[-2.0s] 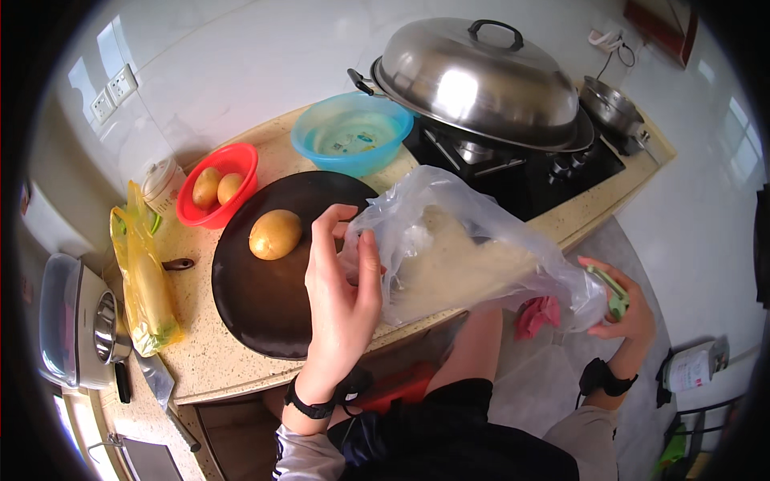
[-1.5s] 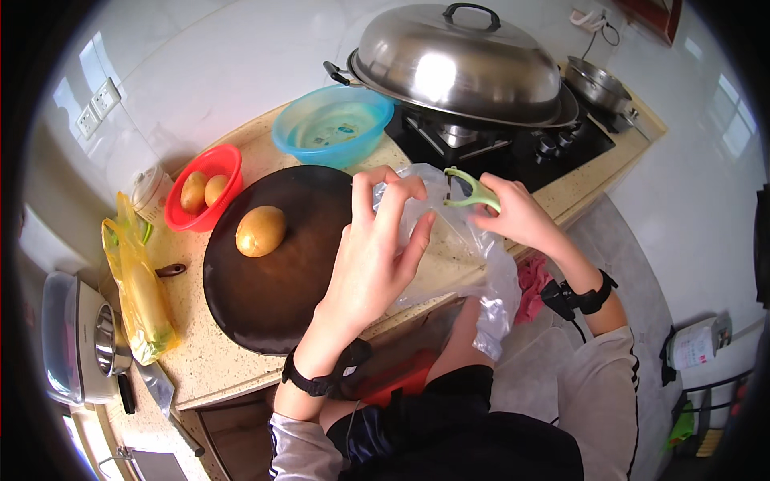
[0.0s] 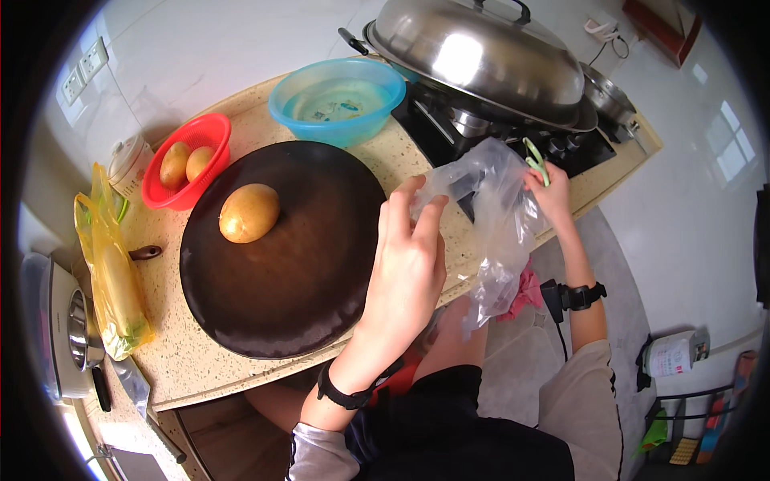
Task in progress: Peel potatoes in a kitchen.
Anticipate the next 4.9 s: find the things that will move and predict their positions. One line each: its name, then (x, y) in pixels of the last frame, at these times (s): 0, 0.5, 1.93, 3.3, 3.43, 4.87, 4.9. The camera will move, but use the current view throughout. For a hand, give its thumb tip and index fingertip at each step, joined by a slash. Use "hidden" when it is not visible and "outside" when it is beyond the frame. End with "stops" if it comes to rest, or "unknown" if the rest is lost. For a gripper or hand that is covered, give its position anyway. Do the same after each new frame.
light green vegetable peeler: (537, 162) (531, 290) (413, 299) (636, 344) (660, 347) (512, 334) (516, 339)
large yellow potato: (249, 213) (249, 213) (249, 213) (258, 291) (262, 289) (257, 281) (257, 280)
left hand: (428, 233)/(439, 201) (446, 208)/(462, 195) unknown
right hand: (522, 174)/(524, 174) (504, 276)/(500, 258) (400, 321)/(408, 314) unknown

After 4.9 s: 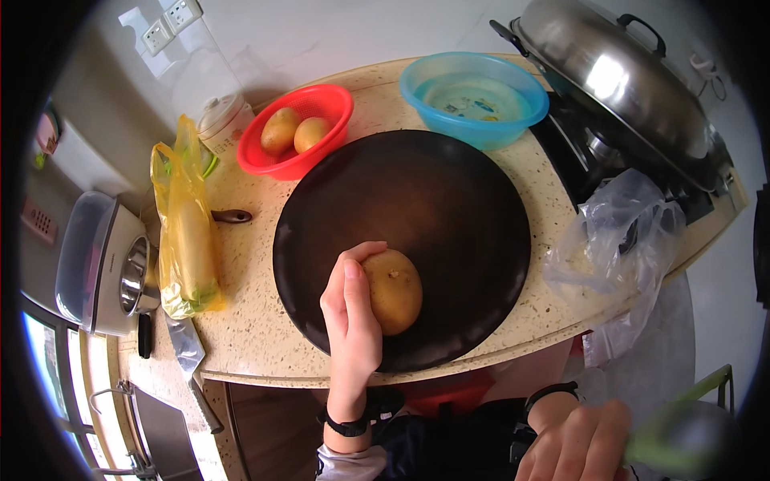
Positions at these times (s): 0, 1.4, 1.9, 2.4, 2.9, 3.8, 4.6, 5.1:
light green vegetable peeler: (686, 426) (420, 300) (422, 303) (429, 327) (431, 322) (445, 281) (405, 274) (405, 280)
large yellow potato: (390, 291) (379, 286) (377, 286) (370, 286) (374, 275) (370, 275) (371, 286) (373, 286)
left hand: (354, 258)/(389, 246) (314, 266)/(372, 250) (309, 263)/(367, 247) (297, 258)/(356, 244) (309, 237)/(362, 233) (326, 234)/(360, 234) (395, 322)/(368, 245) (396, 324)/(374, 247)
right hand: (643, 474)/outside (419, 335)/(407, 292) (416, 341)/(407, 300) (424, 358)/(413, 325) (429, 349)/(415, 321) (461, 293)/(441, 275) (406, 297)/(405, 247) (408, 301)/(406, 253)

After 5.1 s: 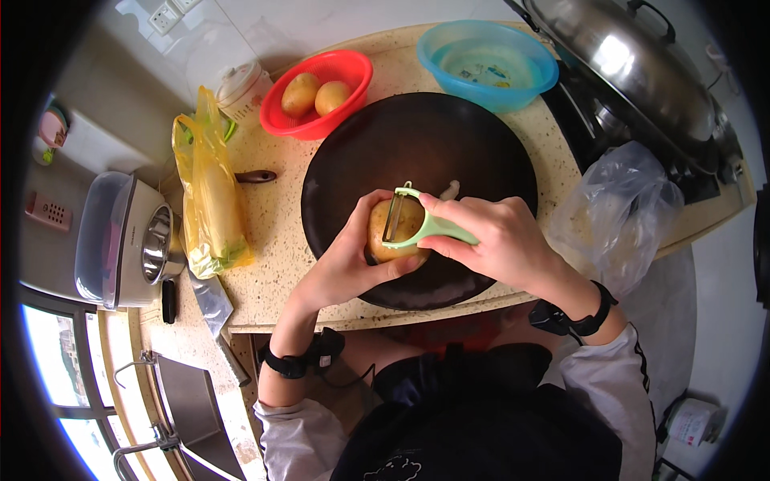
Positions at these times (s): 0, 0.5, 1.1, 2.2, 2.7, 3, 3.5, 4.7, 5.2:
light green vegetable peeler: (427, 224) (440, 235) (428, 241) (466, 216) (478, 194) (479, 195) (456, 176) (435, 254) (458, 234)
large yellow potato: (397, 231) (401, 228) (399, 237) (382, 230) (385, 226) (387, 227) (388, 227) (382, 225) (378, 228)
left hand: (419, 264)/(398, 196) (413, 265)/(401, 195) (381, 191)/(404, 199) (352, 188)/(380, 194) stops
right hand: (429, 242)/(428, 200) (439, 258)/(442, 213) (434, 265)/(432, 216) (466, 241)/(471, 202) (482, 198)/(488, 168) (476, 206)/(486, 181) (468, 194)/(471, 192) (446, 272)/(434, 235) (458, 247)/(455, 214)

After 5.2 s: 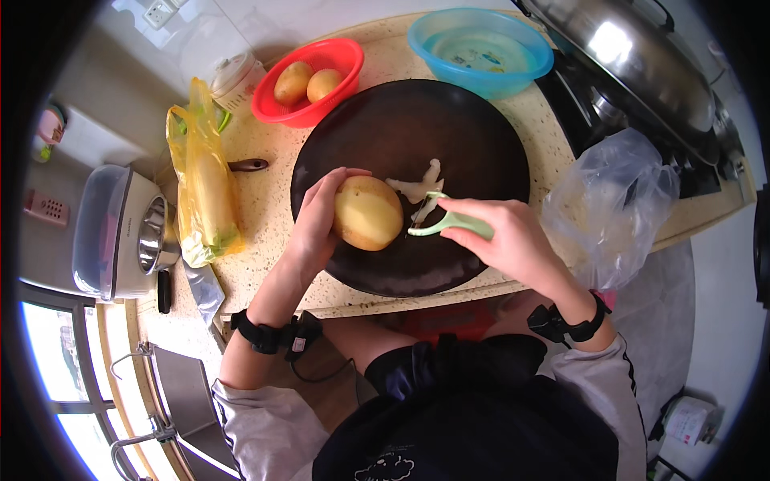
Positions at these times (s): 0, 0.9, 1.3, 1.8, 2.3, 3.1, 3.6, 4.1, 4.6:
light green vegetable peeler: (448, 219) (420, 191) (456, 182) (446, 174) (484, 156) (476, 158) (426, 195) (418, 193) (422, 199)
large yellow potato: (367, 213) (386, 219) (385, 218) (391, 221) stops
left hand: (341, 171)/(368, 177) (329, 149)/(394, 180) (336, 148)/(389, 155) (377, 159)/(415, 161) (363, 146)/(396, 157) (372, 151)/(393, 165) (343, 142)/(405, 177) stops
right hand: (448, 232)/(444, 197) (422, 214)/(428, 163) (448, 194)/(465, 170) (445, 201)/(452, 155) (470, 179)/(494, 144) (464, 178)/(487, 138) (423, 220)/(430, 167) (414, 218)/(429, 171) (422, 225)/(436, 172)

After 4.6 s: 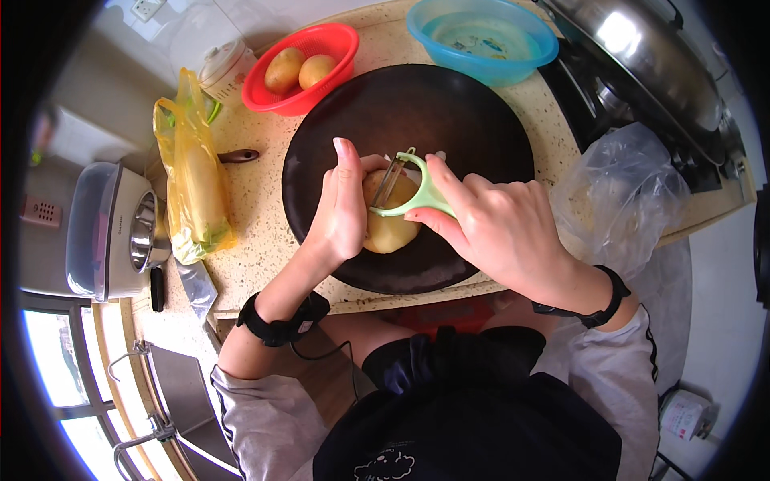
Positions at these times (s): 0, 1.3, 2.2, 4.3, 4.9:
light green vegetable peeler: (421, 192) (428, 203) (426, 217) (467, 147) (407, 203)
left hand: (333, 137)/(397, 171) (345, 135)/(398, 177) (329, 137)/(390, 175) (316, 153)/(381, 176) (314, 150)/(389, 168)
right hand: (421, 221)/(436, 164) (425, 229)/(442, 173) (429, 246)/(450, 193) (436, 180)/(470, 169) (398, 230)/(415, 176)

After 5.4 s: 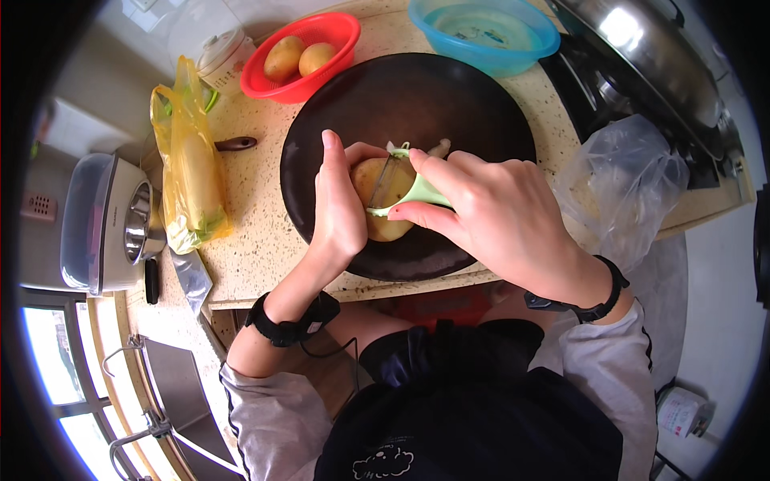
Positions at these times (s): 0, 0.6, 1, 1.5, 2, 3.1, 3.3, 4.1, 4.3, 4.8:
light green vegetable peeler: (414, 189) (419, 199) (420, 204) (429, 212) (474, 161) (408, 178) (411, 183) (433, 224) (436, 233) (476, 168)
large yellow potato: (384, 198) (385, 199) (383, 198) (378, 192) (372, 197) (384, 204) (385, 206) (370, 206) (371, 203) (365, 199)
left hand: (319, 132)/(388, 161) (323, 131)/(391, 164) (321, 133)/(387, 163) (326, 124)/(382, 156) (313, 128)/(380, 159) (341, 139)/(391, 163) (339, 139)/(387, 164) (330, 147)/(375, 168) (324, 145)/(370, 164) (313, 151)/(362, 158)
right hand: (405, 211)/(436, 171) (417, 229)/(430, 170) (414, 236)/(438, 182) (427, 241)/(441, 192) (460, 176)/(486, 158) (401, 203)/(426, 163) (410, 209)/(428, 164) (427, 254)/(442, 197) (431, 253)/(443, 206) (465, 180)/(493, 142)

